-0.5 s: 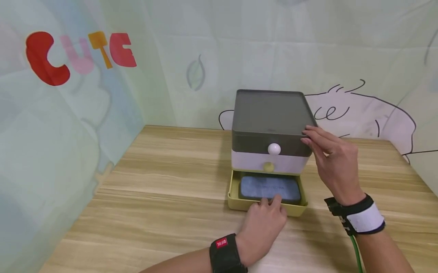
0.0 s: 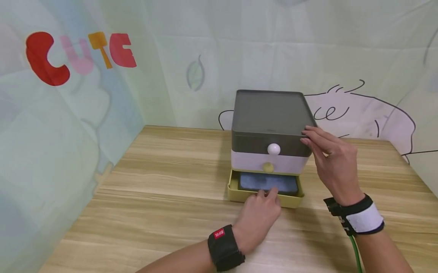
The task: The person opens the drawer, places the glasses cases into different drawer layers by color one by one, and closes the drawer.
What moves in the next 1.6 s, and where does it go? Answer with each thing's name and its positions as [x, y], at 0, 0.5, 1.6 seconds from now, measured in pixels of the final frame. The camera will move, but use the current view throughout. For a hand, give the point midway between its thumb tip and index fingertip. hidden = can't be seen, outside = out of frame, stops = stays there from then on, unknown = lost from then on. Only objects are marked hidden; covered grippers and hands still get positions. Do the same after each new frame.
yellow plastic drawer: [266, 193] [266, 189] [265, 181]
left hand: [261, 203] [261, 198] [258, 189]

